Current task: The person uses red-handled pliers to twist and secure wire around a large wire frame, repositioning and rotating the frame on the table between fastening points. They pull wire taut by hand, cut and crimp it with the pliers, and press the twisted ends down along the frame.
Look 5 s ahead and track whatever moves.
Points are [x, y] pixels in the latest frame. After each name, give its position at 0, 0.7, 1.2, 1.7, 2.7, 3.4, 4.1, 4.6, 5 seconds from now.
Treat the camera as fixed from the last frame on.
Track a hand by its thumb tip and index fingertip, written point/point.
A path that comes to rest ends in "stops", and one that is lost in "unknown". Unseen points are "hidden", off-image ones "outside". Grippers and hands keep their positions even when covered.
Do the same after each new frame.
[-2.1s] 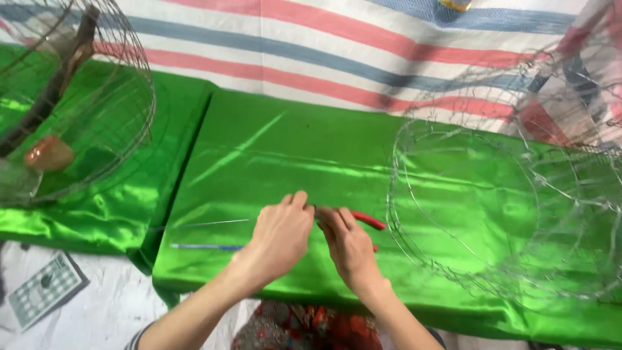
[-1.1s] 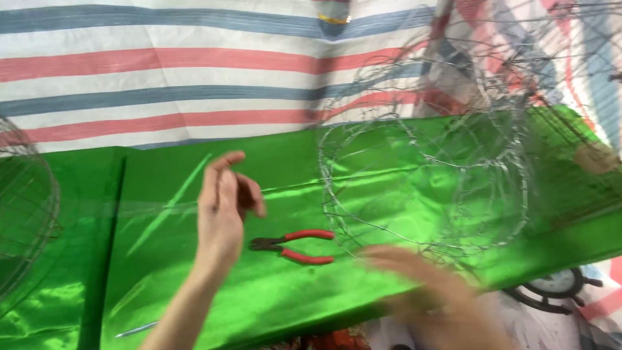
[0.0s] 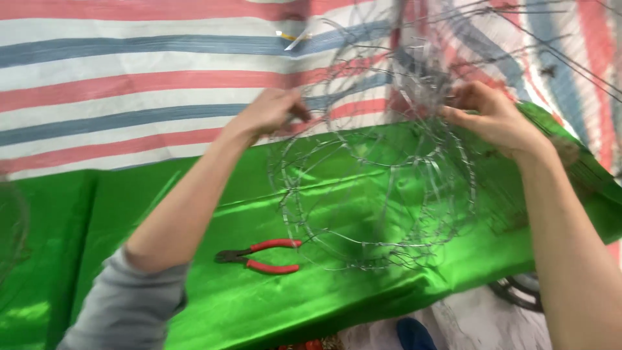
large silver wire frame: [377, 146] [325, 125] [296, 132] [278, 148] [285, 155] [285, 155] [285, 155] [285, 158] [272, 164]
left hand: [300, 91]/[311, 116] [228, 79]/[220, 121] [212, 112]/[236, 140] [100, 144]/[145, 147] [150, 292]/[165, 270] [197, 271]/[205, 258] [222, 262]/[229, 257] [218, 258]/[225, 255] [203, 256]/[209, 251]
right hand: [445, 113]/[447, 98] [379, 54]/[380, 42] unknown

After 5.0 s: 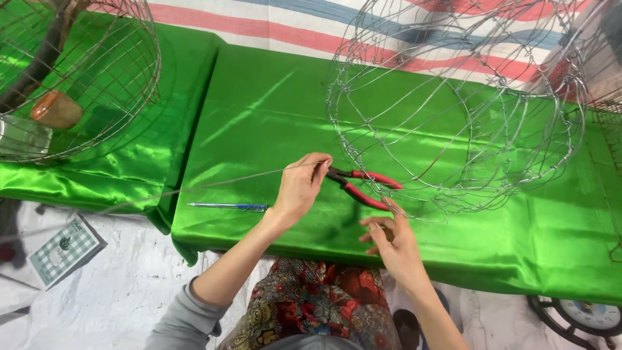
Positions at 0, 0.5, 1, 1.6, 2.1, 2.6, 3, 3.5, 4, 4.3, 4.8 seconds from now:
large silver wire frame: [459, 92] [444, 82] [462, 66] [479, 58] [488, 48] [485, 52] [478, 52] stops
long thin wire with hooked end: [175, 191] [254, 91] [262, 131] [268, 129] stops
left hand: [326, 162]/[332, 161] [289, 152]/[290, 165] [277, 169]/[273, 181] [309, 174]/[306, 174] [385, 152]/[391, 149] [381, 153]/[386, 145] [379, 155]/[386, 147] [377, 157]/[382, 150] [377, 159]/[379, 152] [378, 161]/[378, 155] [367, 152]/[371, 146]
right hand: [372, 227]/[384, 198] [409, 200]/[389, 190] [437, 185]/[420, 173] [451, 176]/[432, 163] [449, 171]/[431, 156] [438, 171]/[421, 156] [433, 172]/[415, 156] [433, 172]/[414, 157] [431, 171]/[412, 157] [431, 172]/[410, 160] [453, 172]/[422, 165]

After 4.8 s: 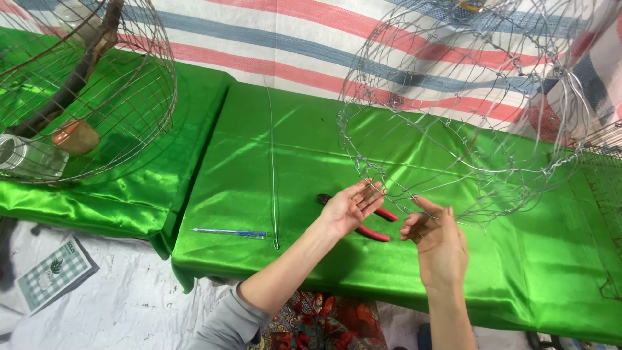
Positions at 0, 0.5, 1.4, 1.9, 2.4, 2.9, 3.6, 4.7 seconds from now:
large silver wire frame: [465, 107] [462, 107] [471, 108] [470, 107] [467, 102] [451, 95] [467, 93] [461, 99]
long thin wire with hooked end: [273, 161] [273, 161] [273, 161] [268, 161] [269, 131] [266, 137] [268, 150] [268, 150]
left hand: [366, 186]/[369, 181] [374, 189]/[373, 183] [332, 196]/[332, 177] [270, 184]/[265, 187] [279, 161]/[275, 164] [285, 169]/[278, 160] [357, 142]/[357, 133] [355, 147]/[339, 123]
right hand: [447, 209]/[417, 201] [448, 214]/[418, 205] [449, 213]/[418, 205] [464, 203]/[429, 194] [478, 197]/[441, 192] [484, 204]/[448, 200] [479, 210]/[445, 203] [469, 221]/[435, 216]

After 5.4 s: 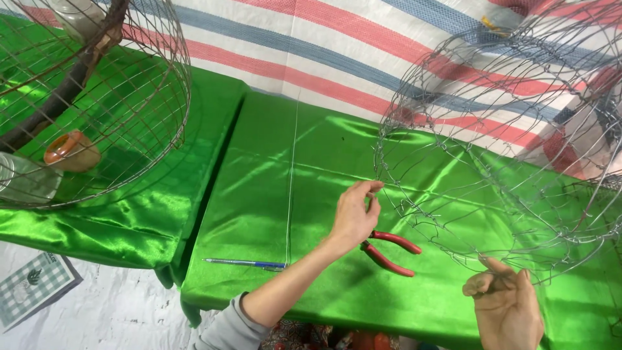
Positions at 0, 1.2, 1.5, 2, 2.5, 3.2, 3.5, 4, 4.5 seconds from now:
large silver wire frame: [505, 146] [505, 149] [506, 148] [507, 141] [507, 139] [507, 139] [507, 141] [510, 138] [535, 143]
left hand: [376, 203]/[384, 186] [393, 189]/[385, 174] [392, 182]/[390, 177] [369, 188]/[372, 178] [380, 178]/[383, 175] [379, 177]/[383, 173] [380, 185]/[383, 178] [385, 191]/[389, 180] [396, 192]/[413, 190]
right hand: [527, 271]/[491, 264] [499, 265]/[461, 254] [499, 265]/[462, 253] [532, 259]/[492, 249] [536, 258]/[498, 247] [520, 258]/[480, 245] [518, 257]/[479, 244] [536, 259]/[493, 248] [581, 265]/[542, 258]

